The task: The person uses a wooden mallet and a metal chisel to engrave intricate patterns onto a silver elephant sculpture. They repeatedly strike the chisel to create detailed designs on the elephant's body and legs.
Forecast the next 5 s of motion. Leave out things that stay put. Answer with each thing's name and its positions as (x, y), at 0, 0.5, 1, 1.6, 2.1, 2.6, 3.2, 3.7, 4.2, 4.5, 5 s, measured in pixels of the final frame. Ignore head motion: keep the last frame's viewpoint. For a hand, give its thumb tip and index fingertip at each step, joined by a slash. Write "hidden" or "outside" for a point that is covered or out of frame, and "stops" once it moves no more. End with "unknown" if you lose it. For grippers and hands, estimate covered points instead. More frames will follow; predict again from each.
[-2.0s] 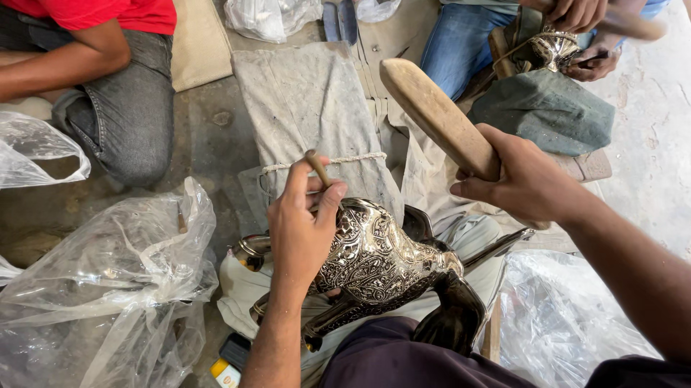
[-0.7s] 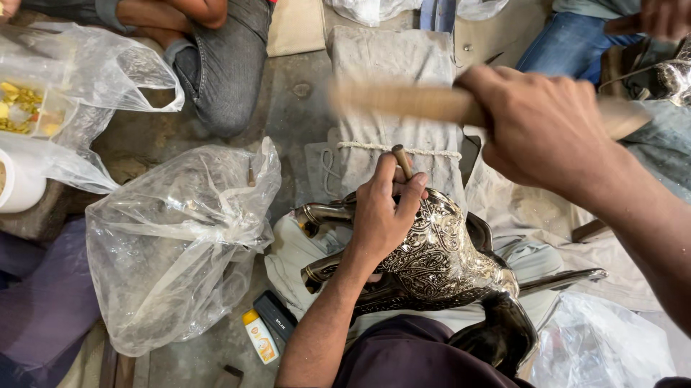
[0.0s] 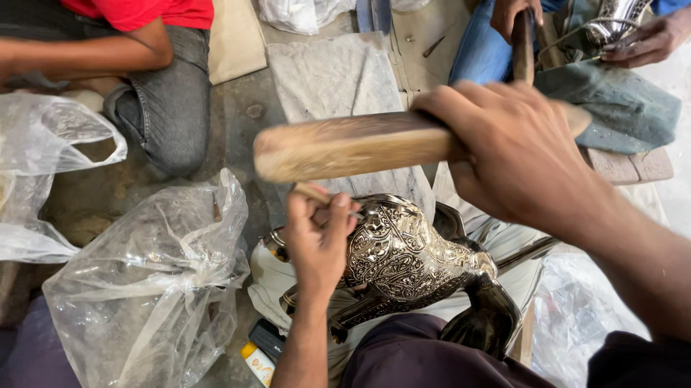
flat wooden mallet: (426, 137) (523, 216) (523, 221) (516, 191) (515, 184) (511, 201) (533, 197) (520, 210) (494, 175) (518, 128) (425, 105)
small metal chisel: (326, 199) (379, 169) (417, 177) (417, 176) (423, 176) (429, 182) (431, 184) (424, 194) (343, 199) (345, 204) (355, 208)
engraved silver elephant sculpture: (402, 257) (435, 243) (443, 239) (434, 235) (443, 237) (448, 241) (449, 239) (437, 237) (424, 242) (421, 242) (422, 247)
left hand: (343, 196)/(335, 198) (397, 184)/(384, 166) (419, 199)/(418, 170) (414, 194)/(407, 175) (422, 196)/(414, 176) (428, 202)/(421, 183) (425, 204)/(428, 180) (404, 201)/(425, 184) (361, 196)/(337, 186) (360, 200)/(341, 192) (358, 197)/(350, 203)
right hand: (466, 148)/(440, 111) (529, 229)/(517, 194) (524, 230)/(511, 190) (519, 204)/(522, 166) (514, 211)/(515, 175) (522, 216)/(521, 178) (530, 211)/(527, 171) (533, 223)/(527, 187) (507, 183)/(491, 155) (481, 133)/(453, 121) (354, 139)/(343, 118)

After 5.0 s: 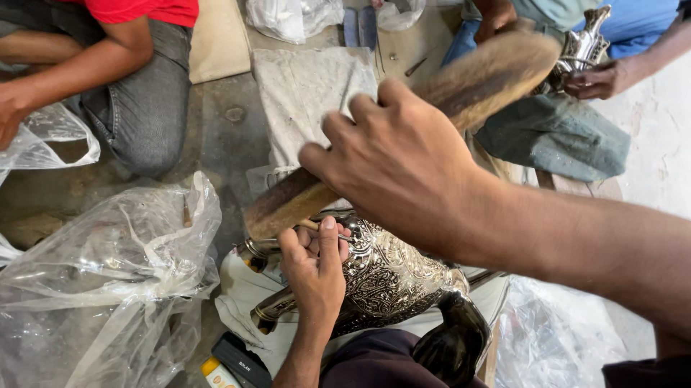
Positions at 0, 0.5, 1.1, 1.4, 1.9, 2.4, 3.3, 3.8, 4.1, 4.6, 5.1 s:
flat wooden mallet: (402, 137) (368, 145) (353, 150) (397, 149) (415, 146) (374, 134) (351, 126) (414, 127) (356, 122) (422, 123) (411, 124)
small metal chisel: (325, 231) (317, 224) (318, 222) (321, 224) (318, 223) (333, 206) (333, 205) (333, 207) (331, 206) (331, 206) (319, 208)
engraved silver elephant sculpture: (391, 275) (383, 273) (382, 273) (385, 274) (387, 274) (390, 265) (389, 264) (388, 267) (388, 266) (385, 266) (382, 264)
left hand: (329, 219)/(320, 225) (329, 219)/(317, 211) (330, 219)/(320, 206) (331, 216)/(326, 218) (327, 217)/(316, 211) (349, 203)/(337, 200) (348, 201)/(337, 199) (349, 204)/(338, 196) (345, 203)/(336, 194) (345, 203)/(337, 187) (331, 202)/(323, 192)
right hand: (328, 165)/(317, 142) (338, 158)/(326, 135) (339, 162)/(331, 140) (336, 166)/(334, 137) (351, 162)/(349, 137) (409, 131)/(371, 98) (390, 126)/(370, 118) (383, 128)/(366, 114) (393, 125)/(371, 114) (380, 123)/(372, 114) (393, 133)/(376, 113)

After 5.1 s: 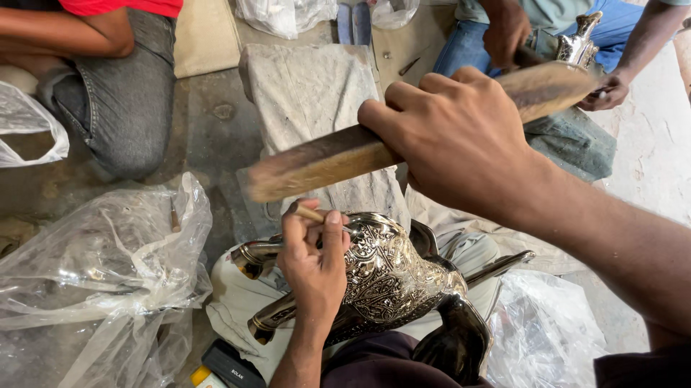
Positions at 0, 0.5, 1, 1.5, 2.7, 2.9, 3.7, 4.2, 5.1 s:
flat wooden mallet: (421, 131) (330, 117) (377, 108) (487, 191) (494, 162) (491, 167) (471, 170) (462, 161) (498, 193)
small metal chisel: (322, 218) (327, 213) (330, 212) (316, 219) (380, 192) (380, 193) (382, 193) (387, 194) (413, 207)
engraved silver elephant sculpture: (389, 276) (391, 279) (394, 282) (411, 276) (426, 276) (428, 275) (427, 275) (429, 275) (437, 275)
left hand: (335, 211)/(325, 200) (344, 212)/(335, 201) (349, 215)/(337, 212) (332, 221)/(318, 208) (392, 213)/(378, 191) (392, 214)/(377, 193) (392, 218)/(379, 198) (396, 218)/(385, 194) (416, 229)/(407, 202)
right hand: (402, 140)/(385, 120) (381, 122)/(352, 96) (376, 117)/(360, 92) (493, 204)/(468, 169) (497, 179)/(465, 143) (491, 178)/(464, 146) (481, 180)/(463, 150) (492, 190)/(465, 168) (490, 230)/(496, 187)

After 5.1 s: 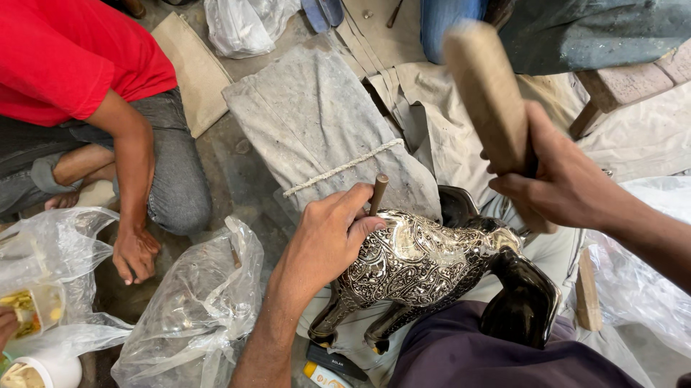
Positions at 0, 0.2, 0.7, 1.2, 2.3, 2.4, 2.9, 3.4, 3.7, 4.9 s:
flat wooden mallet: (501, 127) (499, 122) (492, 135) (497, 163) (521, 157) (533, 203) (618, 203) (578, 210) (563, 207) (557, 187)
small metal chisel: (377, 199) (375, 196) (377, 194) (377, 198) (388, 210) (386, 213) (297, 345) (370, 335) (371, 339) (353, 304)
engraved silver elephant sculpture: (421, 263) (419, 259) (418, 257) (419, 258) (409, 271) (414, 270) (420, 283) (420, 283) (420, 283) (414, 274)
left hand: (385, 222)/(371, 196) (385, 219)/(370, 191) (385, 217)/(373, 188) (386, 219)/(375, 194) (371, 221)/(385, 201) (361, 225)/(378, 210) (306, 338)/(296, 335) (384, 337)/(369, 329) (388, 340)/(381, 338) (365, 297)/(346, 288)
right hand: (505, 174)/(497, 120) (500, 169)/(497, 116) (505, 173)/(484, 134) (507, 182)/(493, 136) (510, 202)/(500, 167) (533, 206)/(518, 178) (586, 209)/(613, 193) (558, 218)/(565, 199) (551, 215)/(549, 196) (552, 237)/(571, 186)

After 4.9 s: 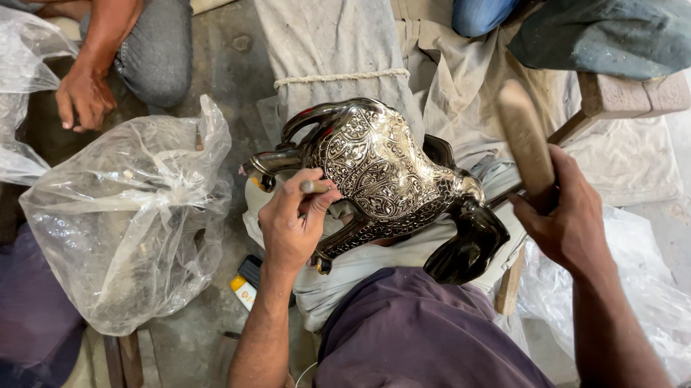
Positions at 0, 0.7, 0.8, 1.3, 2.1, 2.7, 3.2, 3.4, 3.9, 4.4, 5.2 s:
flat wooden mallet: (531, 151) (500, 140) (444, 158) (451, 152) (470, 157) (485, 174) (459, 142) (446, 157) (458, 145) (475, 147) (479, 153)
small metal chisel: (317, 188) (331, 189) (330, 192) (329, 192) (320, 186) (313, 180) (333, 184) (331, 187) (337, 187) (331, 194) hidden
engraved silver elephant sculpture: (387, 172) (390, 173) (387, 158) (385, 167) (389, 162) (381, 164) (384, 165) (387, 168) stops
left hand: (331, 186)/(317, 168) (338, 188)/(334, 176) (332, 188)/(329, 177) (339, 189)/(333, 179) (336, 187)/(332, 177) (335, 182)/(323, 166) (343, 185)/(336, 174) (342, 190)/(335, 178) (338, 191)/(336, 174) (341, 186)/(336, 179) (340, 192)/(342, 176)
right hand: (512, 199)/(543, 152) (481, 142)/(466, 118) (473, 154)/(456, 126) (457, 157)/(454, 119) (454, 151)/(460, 122) (482, 182)/(480, 145) (468, 150)/(462, 118) (460, 161)/(461, 127) (483, 151)/(465, 118) (455, 142)/(461, 114) (470, 142)/(464, 141)

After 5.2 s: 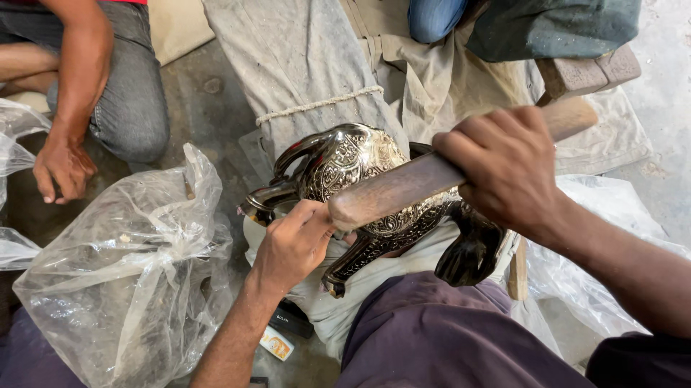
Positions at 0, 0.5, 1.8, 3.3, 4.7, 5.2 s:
flat wooden mallet: (462, 162) (466, 162) (454, 165) (534, 185) (538, 119) (377, 82)
small metal chisel: hidden hidden (344, 214) (325, 246) (289, 185) (305, 167)
engraved silver elephant sculpture: (380, 189) (380, 188) (382, 186) (382, 167) (381, 188) (380, 190)
left hand: (336, 222)/(336, 207) (340, 221)/(340, 204) (340, 218)/(341, 206) (333, 250)/(330, 252) (314, 184)/(298, 178) (325, 172)/(306, 167)
right hand: (452, 153)/(446, 153) (469, 157)/(451, 141) (467, 161)/(454, 145) (520, 195)/(517, 190) (511, 164)/(528, 124) (403, 97)/(374, 33)

